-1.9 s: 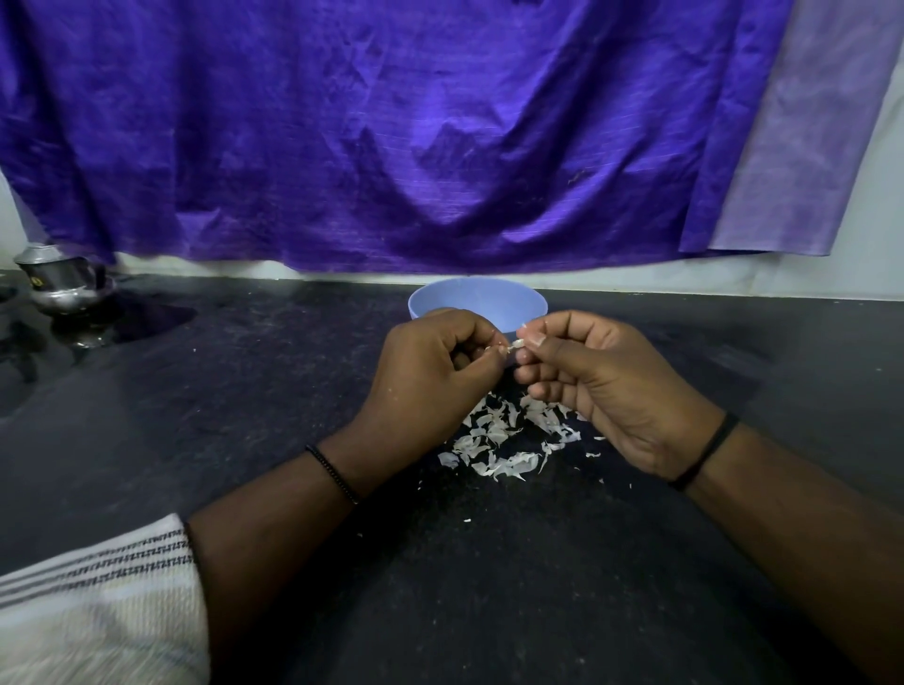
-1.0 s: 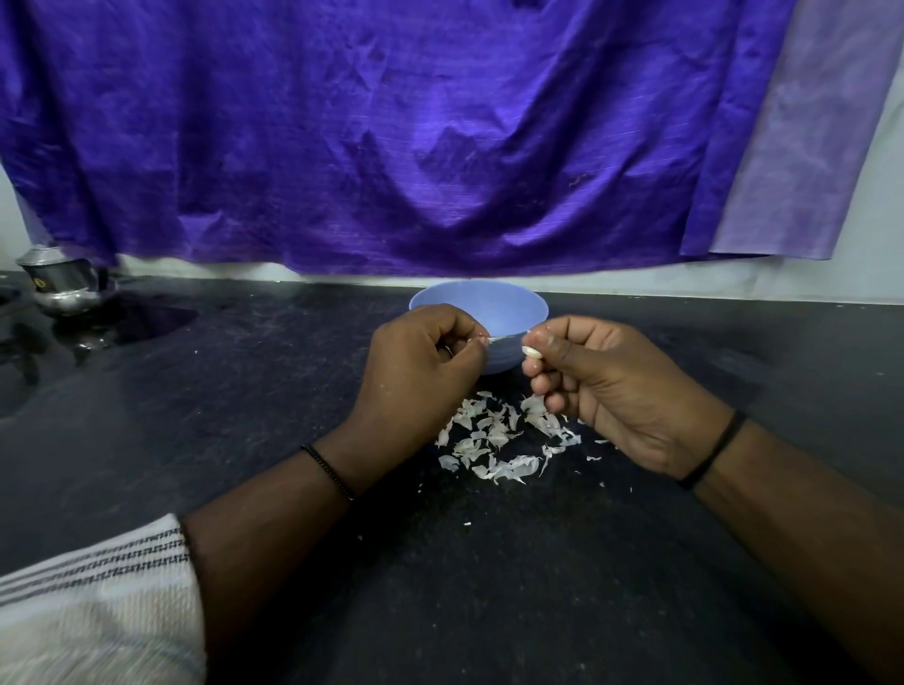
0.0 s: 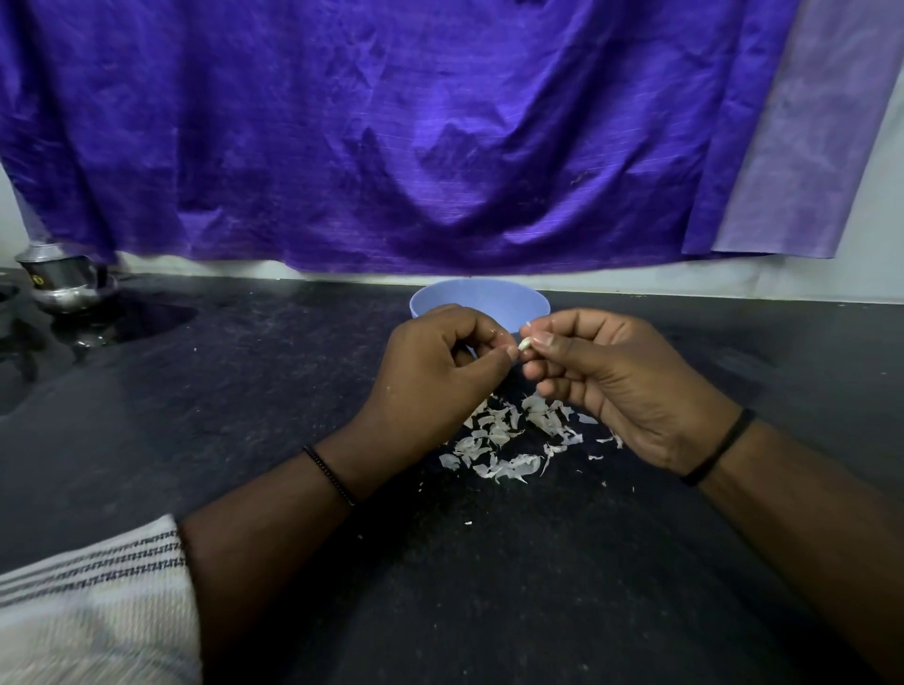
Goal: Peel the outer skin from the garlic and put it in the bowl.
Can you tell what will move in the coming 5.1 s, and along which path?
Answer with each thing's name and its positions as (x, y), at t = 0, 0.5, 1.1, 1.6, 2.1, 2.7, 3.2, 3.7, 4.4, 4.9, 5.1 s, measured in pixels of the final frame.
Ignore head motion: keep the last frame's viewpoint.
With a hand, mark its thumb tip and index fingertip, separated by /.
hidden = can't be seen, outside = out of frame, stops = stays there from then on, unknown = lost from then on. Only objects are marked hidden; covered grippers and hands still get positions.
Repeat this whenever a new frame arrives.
small garlic clove: (524, 343) (522, 354) (519, 353) (517, 356) (505, 351) (510, 356) (517, 353) (520, 337) (510, 345) stops
left hand: (509, 350)/(511, 353) (509, 359)/(509, 364) (510, 353)/(508, 366) (504, 358)/(505, 370) (497, 356)/(495, 368) (495, 360)/(494, 370) (491, 363)/(498, 369) (506, 342)/(498, 366) (503, 347)/(504, 356) (498, 358)/(505, 364) (497, 357)/(504, 358)
right hand: (533, 341)/(519, 335) (528, 355)/(518, 347) (517, 354)/(513, 346) (519, 356)/(511, 351) (513, 356)/(497, 343) (517, 357)/(497, 347) (532, 353)/(507, 351) (528, 344)/(516, 336) (521, 351)/(514, 347) stops

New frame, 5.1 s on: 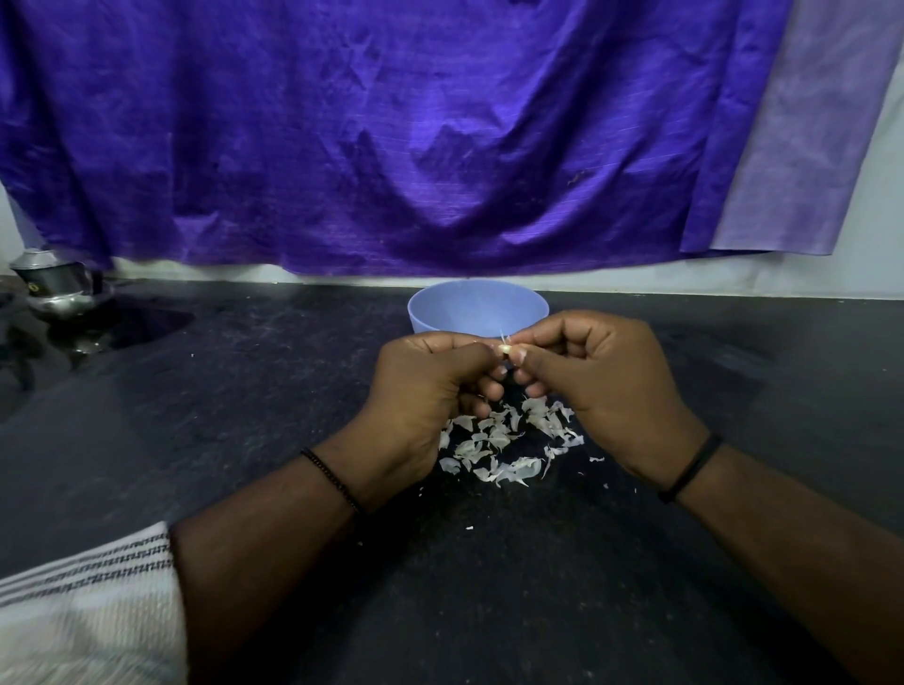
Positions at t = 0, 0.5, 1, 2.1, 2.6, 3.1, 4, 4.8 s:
small garlic clove: (504, 349) (505, 345) (508, 339) (508, 340) (505, 347) (507, 353) (503, 350) (517, 364)
right hand: (514, 352)/(510, 343) (516, 350)/(511, 341) (516, 346)/(512, 337) (519, 346)/(511, 347) (510, 353)/(508, 349) (518, 350)/(505, 353) (510, 356)/(505, 347) (518, 361)/(500, 364)

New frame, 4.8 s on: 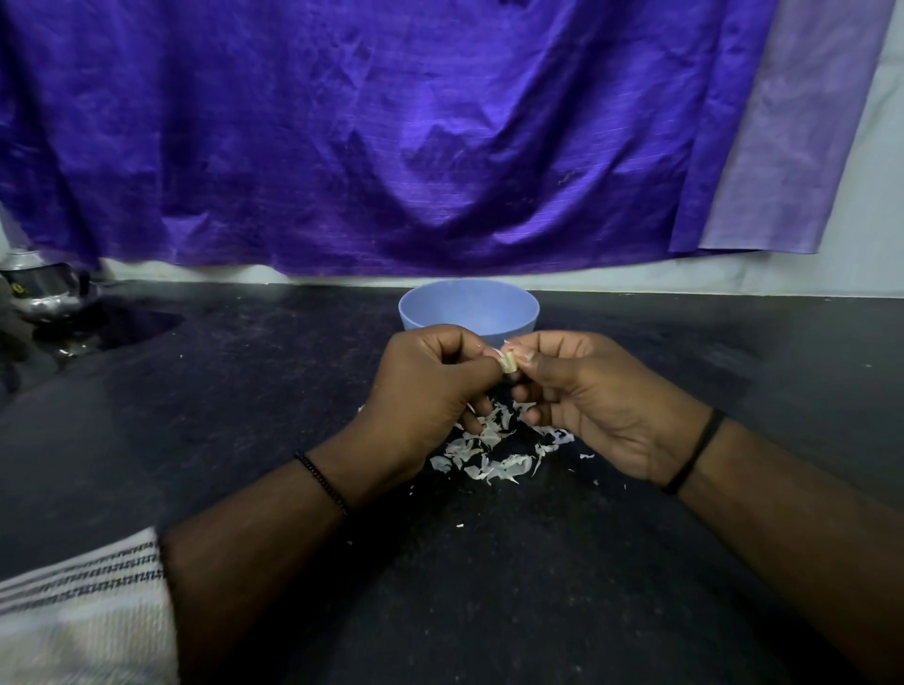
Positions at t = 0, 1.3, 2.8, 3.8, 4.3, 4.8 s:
left hand: (502, 363)/(499, 372) (484, 359)/(483, 367) (497, 366)/(499, 372) (493, 369)/(499, 379) (483, 358)/(484, 373) (486, 373)/(481, 358)
right hand: (508, 358)/(490, 361) (515, 353)/(511, 334) (508, 370)/(518, 337) (504, 373)/(527, 349) (510, 359)/(528, 328) (518, 360)/(522, 340)

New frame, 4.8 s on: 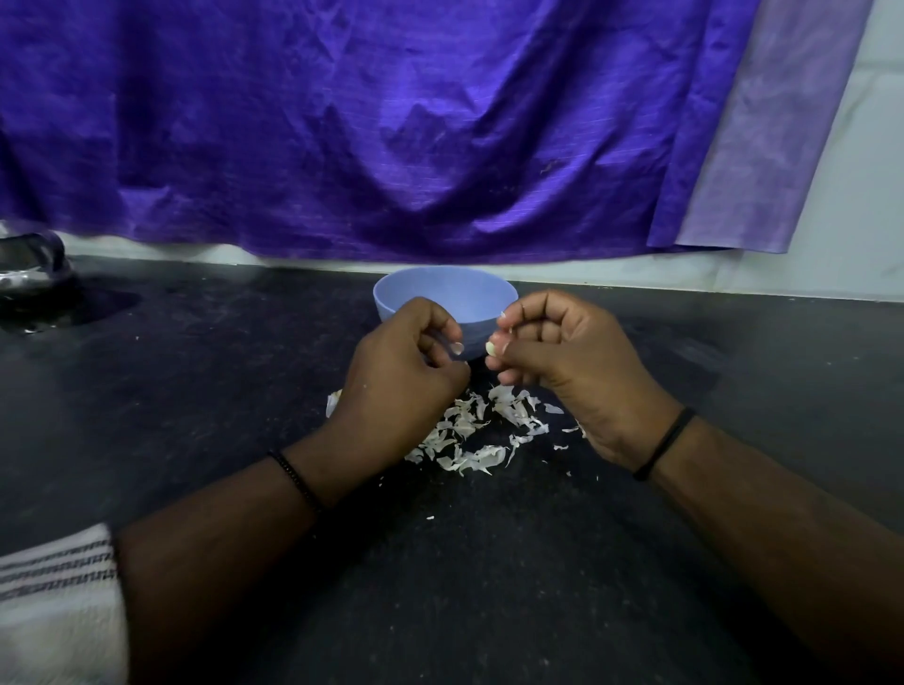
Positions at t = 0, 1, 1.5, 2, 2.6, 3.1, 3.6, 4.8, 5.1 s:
small garlic clove: (490, 347) (478, 345) (485, 352) (482, 345) (481, 350) (487, 347) (483, 353) (491, 319) (473, 279)
left hand: (462, 362)/(457, 347) (465, 344)/(466, 352) (476, 350)/(475, 360) (477, 347)/(479, 354) (470, 349)/(479, 360) (476, 353)/(472, 361) (474, 357)/(478, 368) (448, 323)/(455, 358) (448, 319)/(454, 357)
right hand: (495, 350)/(500, 329) (489, 345)/(484, 346) (494, 350)/(485, 348) (490, 345)/(485, 342) (490, 349)/(487, 352) (496, 346)/(492, 349) (495, 351)/(492, 354) (497, 321)/(496, 319) (475, 280)/(474, 271)

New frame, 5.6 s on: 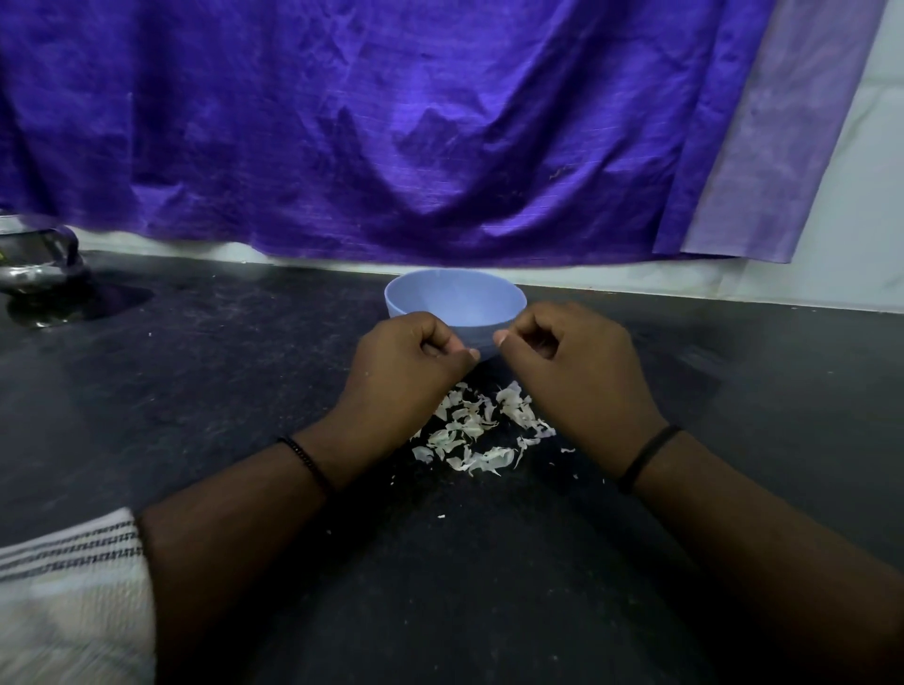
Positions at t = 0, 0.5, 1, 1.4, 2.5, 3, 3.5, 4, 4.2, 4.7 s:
left hand: (471, 350)/(460, 362) (469, 350)/(463, 360) (457, 336)/(455, 354) (481, 362)/(483, 364) (481, 355)/(487, 346) (481, 362)/(490, 364) (477, 368)/(478, 381) (482, 362)/(481, 366) (481, 358)/(482, 367) (471, 351)/(475, 362)
right hand: (501, 335)/(510, 347) (499, 389)/(487, 386) (494, 402)/(491, 408) (497, 364)/(492, 361) (499, 360)/(498, 367) (495, 366)/(497, 371) (489, 368)/(496, 373) (495, 363)/(497, 367) (493, 360)/(495, 366) (502, 363)/(499, 370)

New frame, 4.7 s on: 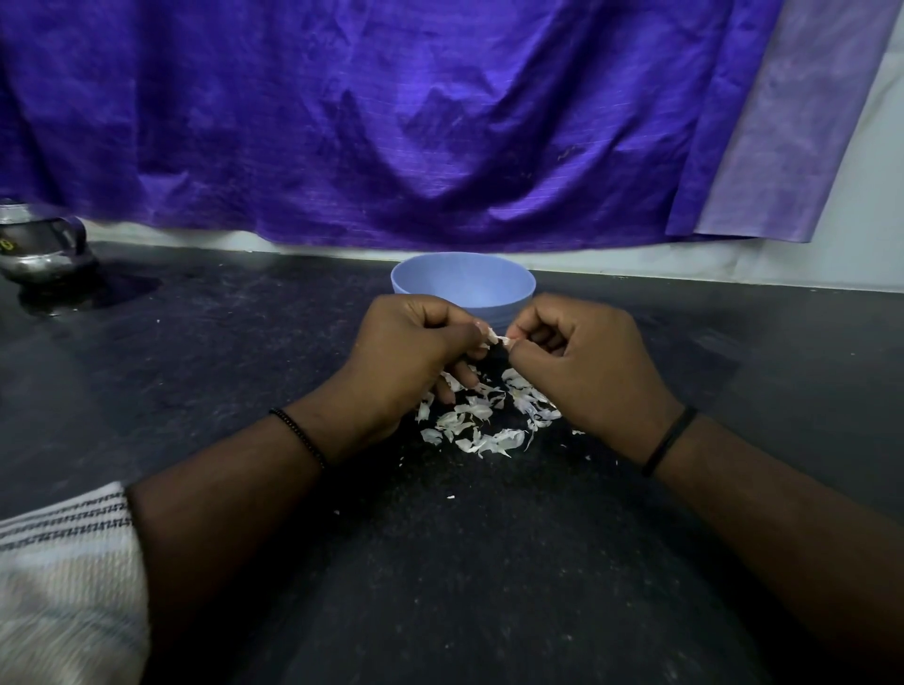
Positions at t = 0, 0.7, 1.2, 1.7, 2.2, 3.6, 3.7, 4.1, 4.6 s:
left hand: (480, 331)/(483, 343) (473, 329)/(474, 339) (487, 334)/(482, 353) (487, 345)/(486, 357) (486, 337)/(493, 342) (484, 349)/(486, 355) (482, 348)/(483, 356) (479, 339)/(485, 353) (481, 336)/(481, 351)
right hand: (511, 344)/(509, 350) (501, 343)/(514, 343) (497, 340)/(502, 347) (503, 349)/(505, 352) (505, 336)/(507, 344) (493, 352)/(498, 358) (492, 352)/(497, 358) (498, 343)/(498, 346) (499, 335)/(496, 343)

